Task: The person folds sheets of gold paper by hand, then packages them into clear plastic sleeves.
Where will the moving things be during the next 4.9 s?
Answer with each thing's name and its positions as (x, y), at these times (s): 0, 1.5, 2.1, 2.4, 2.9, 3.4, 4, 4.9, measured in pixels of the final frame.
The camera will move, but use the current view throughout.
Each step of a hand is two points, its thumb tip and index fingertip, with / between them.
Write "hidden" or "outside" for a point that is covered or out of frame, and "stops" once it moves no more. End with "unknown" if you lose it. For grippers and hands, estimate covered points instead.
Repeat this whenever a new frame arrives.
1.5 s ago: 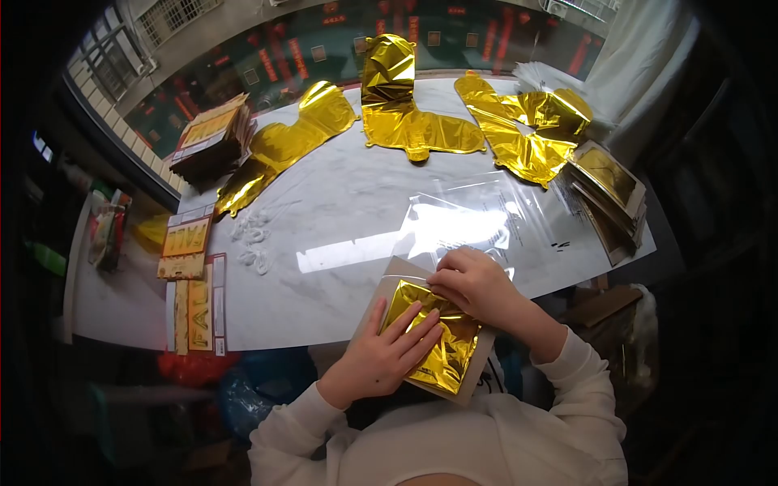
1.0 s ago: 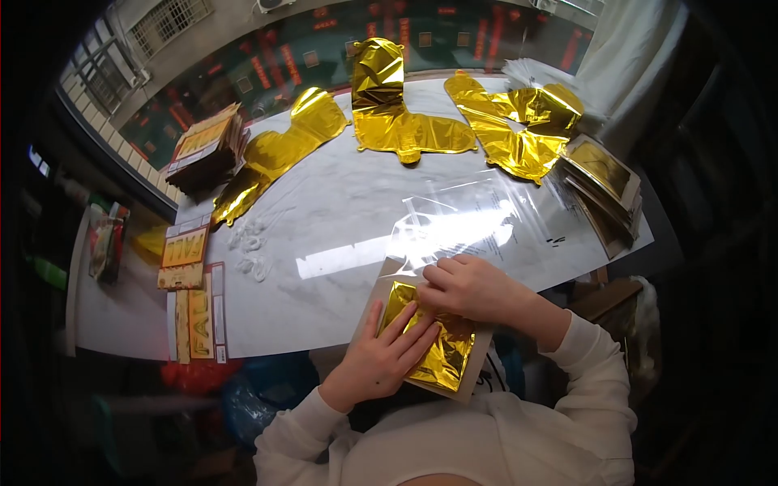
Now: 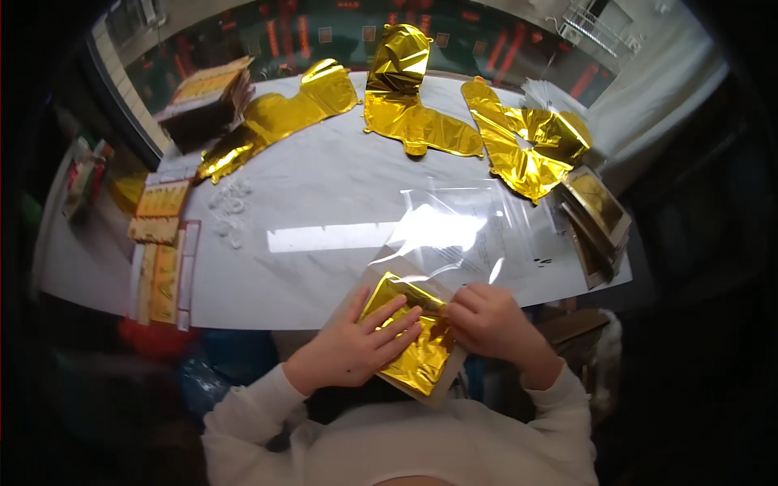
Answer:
folded gold foil on cardboard backing: (406, 330) (411, 303) (422, 304) (422, 305) (417, 300) (411, 306) (405, 309) (400, 284)
clear plastic sleeve: (435, 253) (429, 248) (432, 255) (430, 260) (417, 256) (404, 262) (398, 269) (395, 285)
left hand: (391, 352)/(417, 326) (415, 347)/(450, 334) (383, 348)/(393, 335) (387, 349)/(397, 338) (396, 363)/(395, 339) (402, 361)/(397, 334) (396, 351)/(391, 333) (392, 343)/(404, 331)
right hand: (453, 323)/(453, 314) (430, 330)/(402, 291) (406, 367)/(403, 338) (407, 361)/(399, 338) (426, 363)/(415, 350) (428, 364)/(419, 353) (418, 370)/(407, 359) (419, 338)/(410, 323)

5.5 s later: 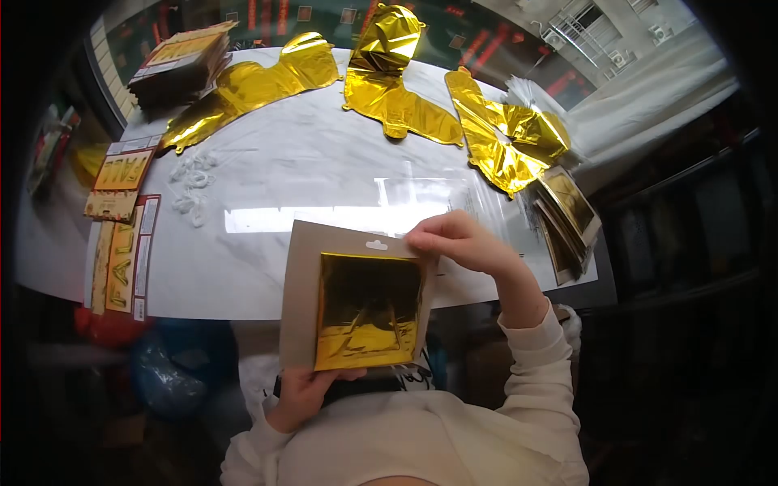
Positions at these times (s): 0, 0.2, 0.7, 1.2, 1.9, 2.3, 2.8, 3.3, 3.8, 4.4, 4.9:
folded gold foil on cardboard backing: (362, 305) (362, 304) (373, 319) (374, 318) (350, 272) (359, 273) (349, 262) (352, 259) (348, 224) (375, 200) (362, 204)
clear plastic sleeve: (360, 301) (360, 302) (371, 315) (371, 314) (347, 276) (355, 278) (347, 269) (349, 268) (348, 230) (372, 206) (358, 211)
left hand: (336, 362)/(350, 356) (329, 364)/(343, 361) (329, 370)/(344, 370) (332, 367)/(345, 366) (327, 336)/(341, 328) (340, 339)/(355, 328) (344, 336)/(357, 321) (337, 325)/(366, 324) (321, 324)/(350, 355) (365, 211)/(386, 172) (372, 230)/(384, 184)
right hand: (412, 237)/(402, 242) (417, 254)/(415, 260) (382, 236)/(372, 249) (367, 234)/(367, 243) (351, 341)/(352, 327) (354, 335)/(359, 325) (358, 324)/(362, 316) (394, 311)/(399, 283) (383, 272)/(388, 246) (392, 249)/(400, 225) (385, 253)/(396, 227)

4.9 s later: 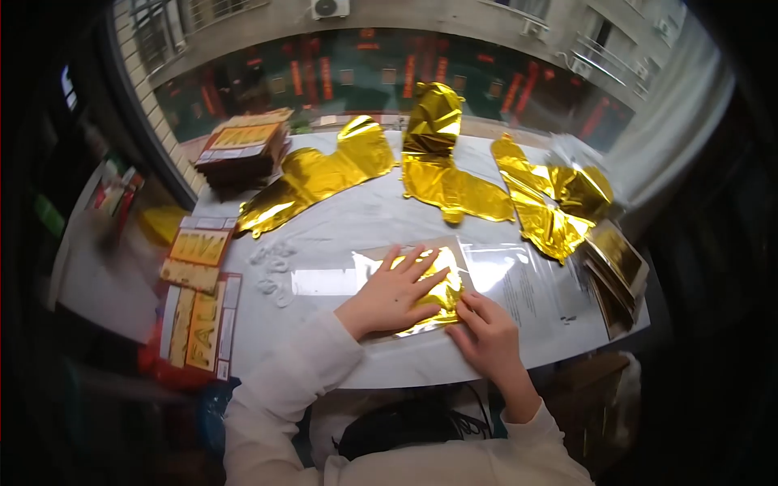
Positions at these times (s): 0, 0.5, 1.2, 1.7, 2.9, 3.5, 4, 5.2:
folded gold foil on cardboard backing: (428, 289) (419, 282) (424, 261) (415, 276) (418, 280) stops
clear plastic sleeve: (425, 295) (417, 290) (424, 261) (414, 282) (416, 285) stops
left hand: (438, 311)/(446, 269) (436, 348)/(443, 275) (421, 342)/(433, 268) (425, 326)/(434, 276) stops
right hand: (450, 330)/(459, 308) (415, 307)/(421, 296) (324, 239)/(323, 234) (462, 298)/(466, 292) (474, 304)/(480, 301) (473, 306)/(472, 297) (479, 309)/(483, 306) (490, 316)/(495, 312)

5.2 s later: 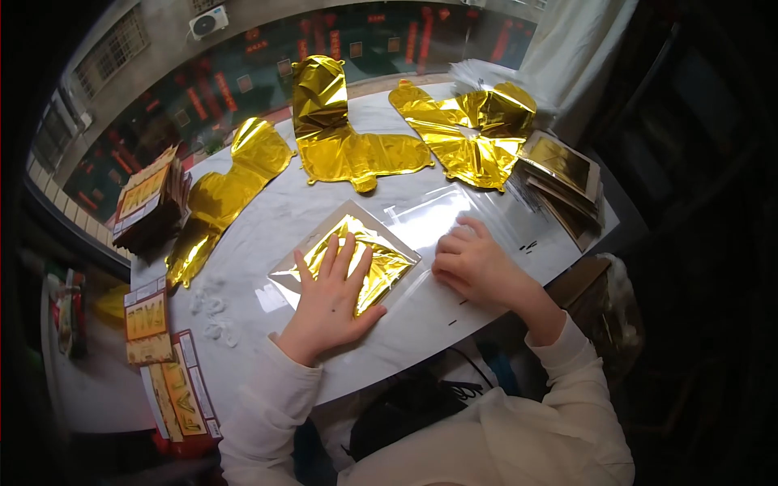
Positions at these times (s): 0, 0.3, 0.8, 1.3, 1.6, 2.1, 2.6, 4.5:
folded gold foil on cardboard backing: (351, 264) (351, 264) (351, 264) (352, 263) (350, 264) (356, 312) (355, 336) (526, 183)
clear plastic sleeve: (354, 271) (354, 271) (354, 272) (353, 271) (352, 271) (356, 318) (354, 337) (523, 183)
right hand: (439, 276)/(442, 270) (438, 275)/(442, 272) (429, 271)/(433, 266) (467, 389)/(463, 386) (549, 340)/(550, 339) (461, 370)/(449, 344) (428, 361)/(424, 343) (590, 247)/(591, 234)

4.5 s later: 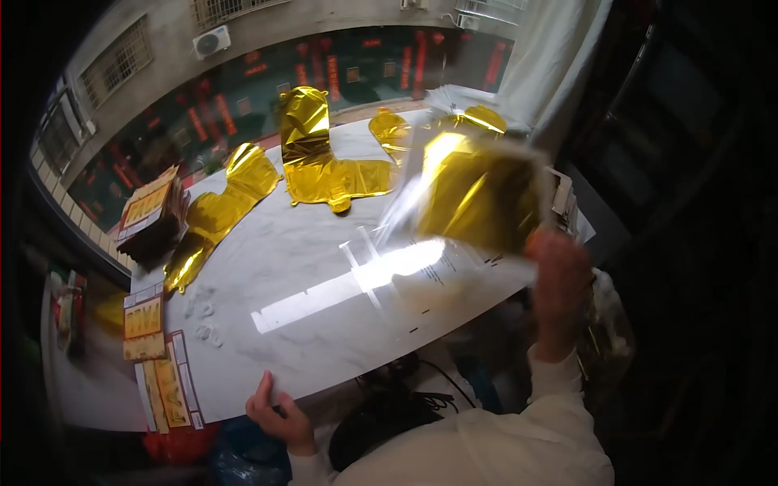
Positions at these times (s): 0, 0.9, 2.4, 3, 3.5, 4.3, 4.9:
folded gold foil on cardboard backing: (479, 197) (534, 173) stops
clear plastic sleeve: (477, 197) (534, 173) stops
gold foil letter A balloon: (435, 162) (435, 162) (439, 153) (583, 45) (306, 112) (459, 193) (361, 290)
left hand: (280, 394)/(268, 383) (282, 390)/(277, 382) (437, 216)/(428, 190) (439, 217)/(429, 191) (433, 193)/(410, 157) (282, 243)/(323, 184) (274, 229)/(269, 241)
right hand: (543, 253)/(541, 239) (595, 292)/(577, 295) (447, 154)/(446, 155) (627, 1)/(637, 4) (335, 84)/(313, 61) (531, 24)/(491, 26) (452, 234)/(455, 231)

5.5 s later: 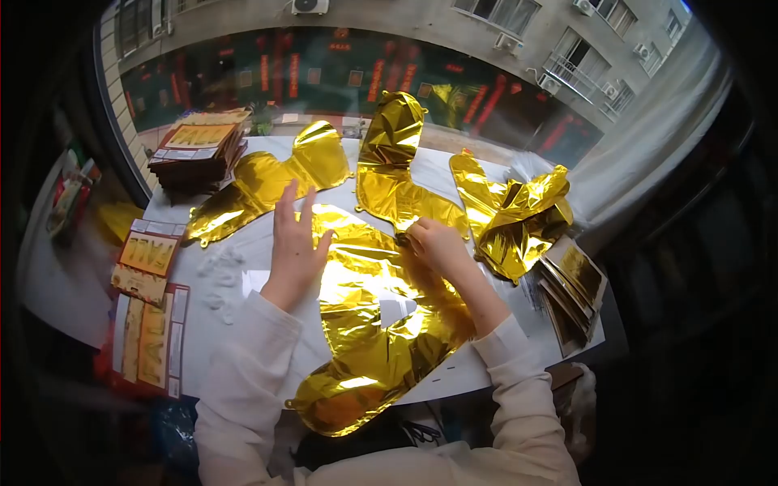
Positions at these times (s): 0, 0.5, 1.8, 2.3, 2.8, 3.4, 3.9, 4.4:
gold foil letter A balloon: (379, 318) (410, 298) stops
gold foil letter L balloon: (389, 190) (397, 184) (399, 187) (397, 188) (398, 186) (627, 189) (526, 238) (608, 270)
left hand: (325, 229)/(304, 186) (392, 262)/(395, 230) (393, 257)/(391, 219) (392, 258)/(393, 224) (391, 259)/(394, 226) (392, 259)/(394, 227) (407, 242)/(414, 213) (456, 359)/(485, 336)
right hand: (412, 240)/(412, 238) (409, 229)/(414, 232) (411, 224)/(419, 224) (417, 217)/(418, 215) (422, 209)/(420, 211) (654, 237)/(654, 234) (550, 214)/(538, 191) (571, 185)/(553, 164)

